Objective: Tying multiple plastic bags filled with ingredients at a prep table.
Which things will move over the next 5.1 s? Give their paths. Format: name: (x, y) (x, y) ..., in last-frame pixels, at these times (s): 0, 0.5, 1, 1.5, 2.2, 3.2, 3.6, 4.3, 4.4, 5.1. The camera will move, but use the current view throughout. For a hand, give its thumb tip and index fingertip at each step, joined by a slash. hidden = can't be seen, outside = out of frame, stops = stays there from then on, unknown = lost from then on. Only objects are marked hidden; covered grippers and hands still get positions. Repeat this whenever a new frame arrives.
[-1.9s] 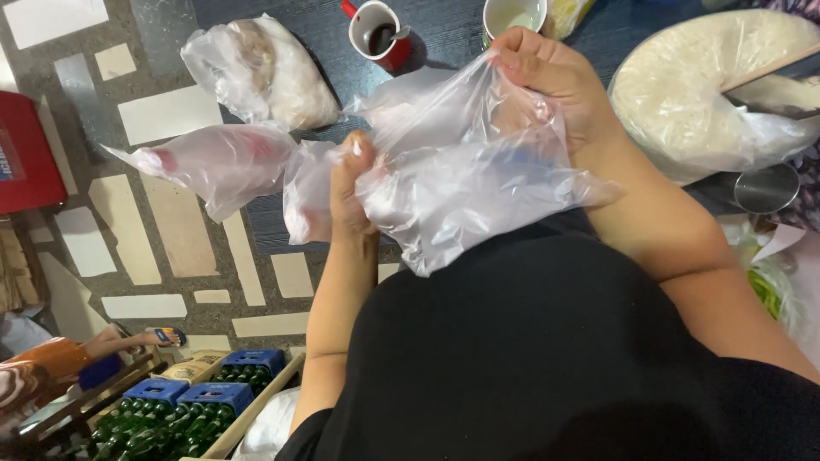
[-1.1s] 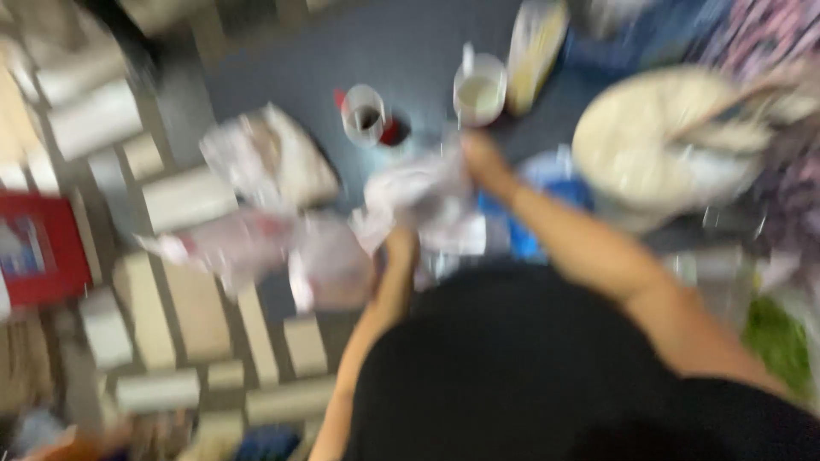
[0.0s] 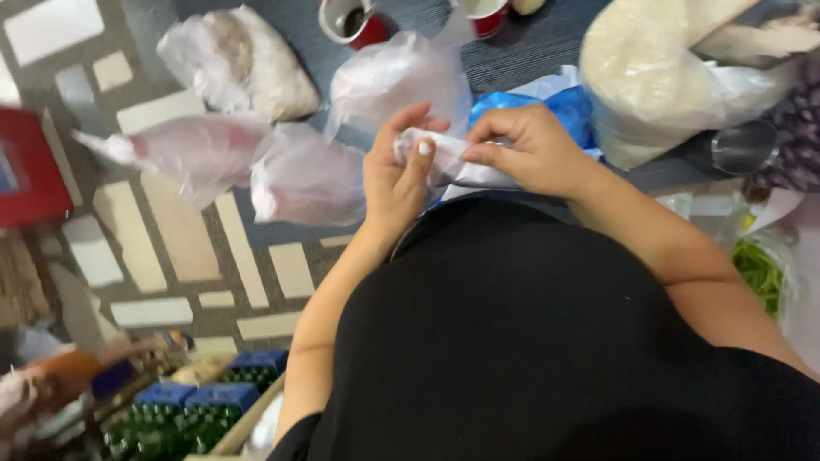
bunch of thin translucent plastic bags: (451, 160) (454, 163) (469, 163) (468, 170) (477, 169) (448, 182) (437, 164) (444, 182) (430, 191) (451, 175)
left hand: (427, 142)/(423, 108) (416, 134)/(417, 138) (442, 149)/(435, 146) (434, 144)/(429, 156) (442, 137)/(448, 134) (367, 139)/(378, 175) (368, 114)/(369, 109) (397, 163)/(411, 160) (389, 159)/(404, 153) (436, 129)/(440, 112)
right hand: (462, 155)/(464, 151) (464, 158)/(477, 151) (477, 141)/(491, 144) (474, 135)/(498, 155) (468, 110)/(465, 129) (496, 116)/(507, 135) (457, 37)/(459, 48) (487, 156)/(475, 152) (468, 213)/(451, 210) (461, 144)/(467, 142)

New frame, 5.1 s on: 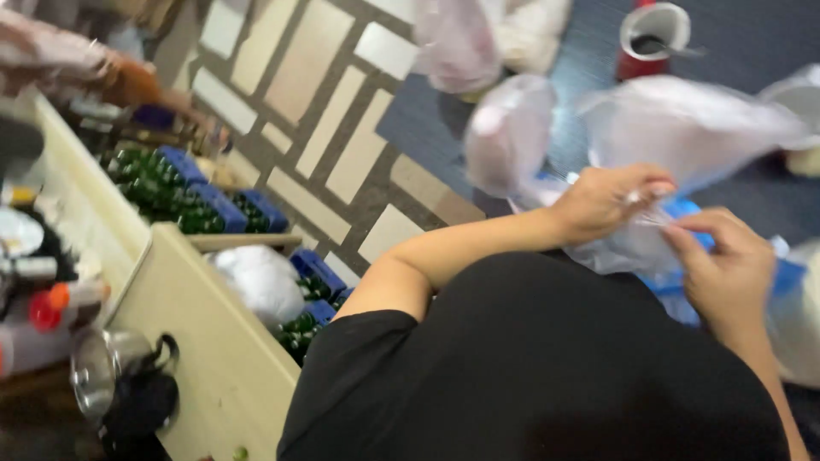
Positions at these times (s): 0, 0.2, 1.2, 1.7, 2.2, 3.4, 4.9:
bunch of thin translucent plastic bags: (628, 241) (639, 243) (633, 236) (637, 244) (651, 244) (639, 204) (652, 235)
left hand: (658, 200)/(669, 190) (660, 201)/(660, 200) (642, 189)/(642, 194) (652, 198)/(650, 198) (651, 205)/(605, 216) (582, 113)/(616, 134) (652, 179)/(651, 193)
right hand: (669, 229)/(676, 231) (692, 215)/(687, 227) (686, 206)/(677, 231) (693, 211)/(677, 237) (704, 192)/(682, 207) (815, 160)/(776, 159) (626, 266)/(676, 200)

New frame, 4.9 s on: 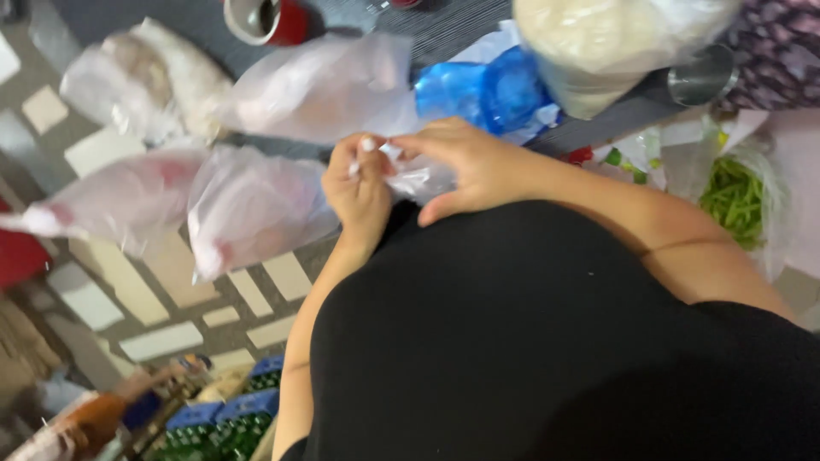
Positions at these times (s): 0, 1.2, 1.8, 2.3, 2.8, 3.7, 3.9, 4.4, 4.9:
bunch of thin translucent plastic bags: (413, 173) (438, 167) (434, 159) (435, 169) (430, 169) (405, 169) (399, 162) (405, 181) (374, 170)
left hand: (364, 139)/(381, 142) (423, 162)/(404, 156) (393, 150)/(396, 159) (400, 155)/(399, 152) (391, 154)/(397, 153) (324, 153)/(343, 166) (341, 159)/(350, 172) (323, 146)/(360, 161) (303, 149)/(333, 152)
right hand: (420, 224)/(388, 141) (443, 172)/(452, 147) (432, 158)/(436, 131) (433, 137)/(431, 131) (416, 128)/(419, 137) (437, 62)/(432, 84) (399, 137)/(349, 85) (402, 145)/(410, 148) (401, 93)/(400, 109)

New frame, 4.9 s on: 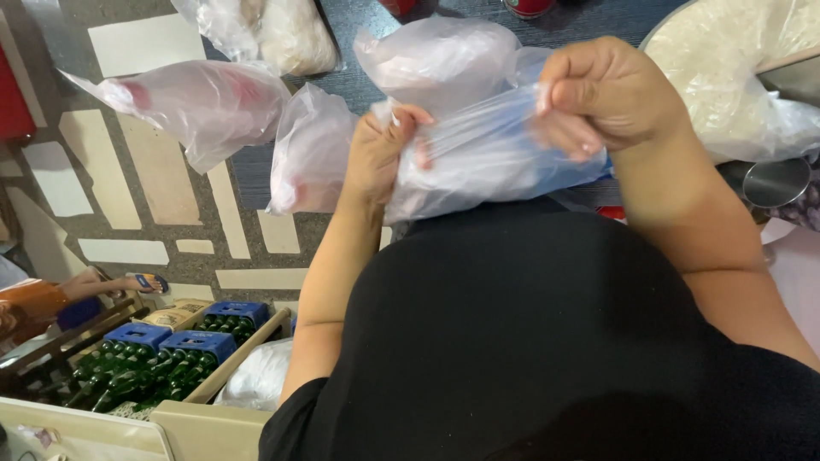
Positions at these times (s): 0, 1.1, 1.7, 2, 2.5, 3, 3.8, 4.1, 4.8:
bunch of thin translucent plastic bags: (474, 160) (481, 168) (499, 191) (496, 187) (514, 184) (519, 180) (475, 195) (439, 147) (474, 157)
left hand: (404, 114)/(428, 127) (433, 139)/(445, 136) (477, 168)/(470, 151) (474, 144)/(465, 141) (503, 159)/(483, 146) (476, 127)/(481, 134) (409, 162)/(408, 175) (341, 66)/(375, 79) (418, 126)/(434, 131)
right hand: (549, 96)/(539, 111) (533, 142)/(520, 121) (522, 147)/(539, 149) (518, 151)/(525, 146) (542, 121)/(544, 136) (542, 127)/(538, 124) (545, 126)/(549, 141) (497, 6)/(506, 13) (523, 142)/(516, 103)

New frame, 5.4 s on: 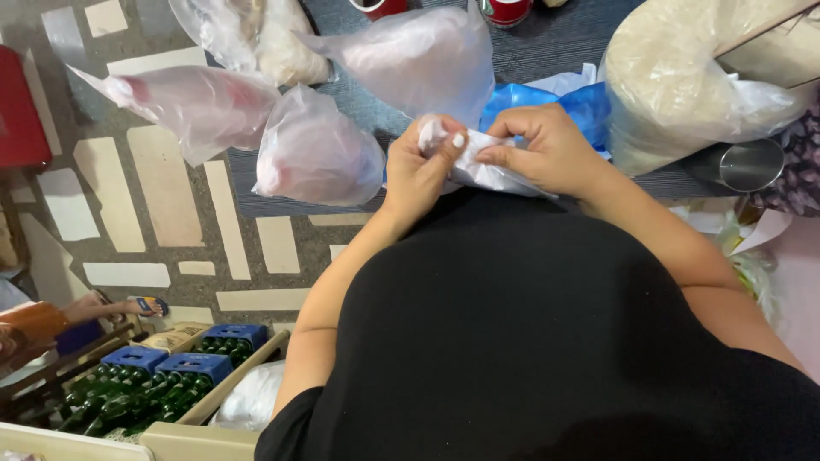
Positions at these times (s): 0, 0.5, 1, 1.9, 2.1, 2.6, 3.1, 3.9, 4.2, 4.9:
bunch of thin translucent plastic bags: (484, 163) (488, 157) (486, 159) (495, 171) (495, 168) (494, 164) (464, 156) (450, 134) (464, 155) (476, 172)
left hand: (461, 133)/(460, 129) (467, 146)/(457, 120) (451, 132)/(458, 130) (465, 127)/(467, 129) (450, 116)/(458, 151) (460, 125)/(463, 158) (411, 113)/(421, 144) (363, 93)/(377, 94) (395, 93)/(411, 108) (440, 129)/(459, 134)
right hand: (477, 158)/(483, 151) (495, 122)/(502, 126) (499, 131)/(499, 111) (492, 143)/(494, 122) (492, 119)/(492, 133) (497, 103)/(495, 124) (513, 104)/(510, 122) (480, 28)/(484, 33) (490, 58)/(488, 44) (470, 155)/(475, 149)

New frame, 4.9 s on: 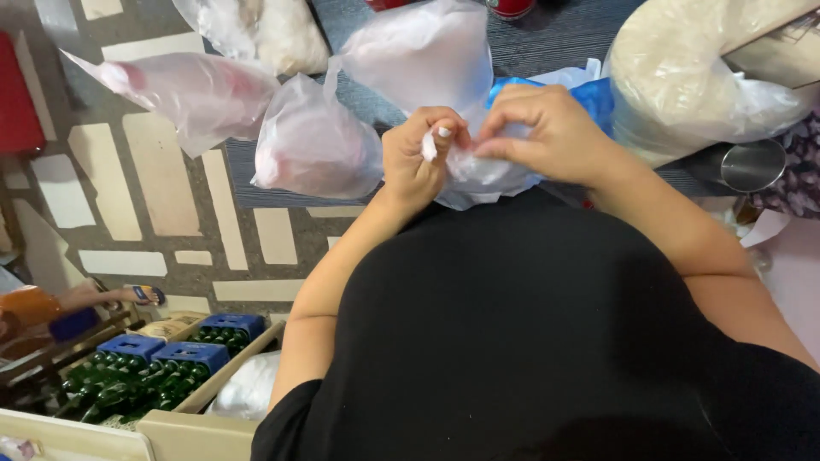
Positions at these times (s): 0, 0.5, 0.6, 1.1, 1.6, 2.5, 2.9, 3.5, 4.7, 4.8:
bunch of thin translucent plastic bags: (480, 169) (481, 163) (482, 160) (485, 158) (493, 169) (466, 157) (466, 85) (456, 77) (451, 137) (448, 128)
left hand: (445, 126)/(463, 131) (470, 142)/(458, 125) (463, 129)/(457, 119) (444, 106)/(441, 143) (452, 125)/(473, 122) (376, 105)/(389, 131) (431, 61)/(416, 39) (407, 32)/(401, 30) (448, 124)/(432, 75) (447, 127)/(436, 100)
right hand: (474, 152)/(480, 146) (512, 122)/(520, 116) (511, 119)/(518, 116) (513, 98)/(514, 129) (531, 88)/(538, 112) (576, 66)/(582, 104) (490, 21)/(502, 5) outside (456, 144)/(448, 138) (460, 137)/(454, 129)

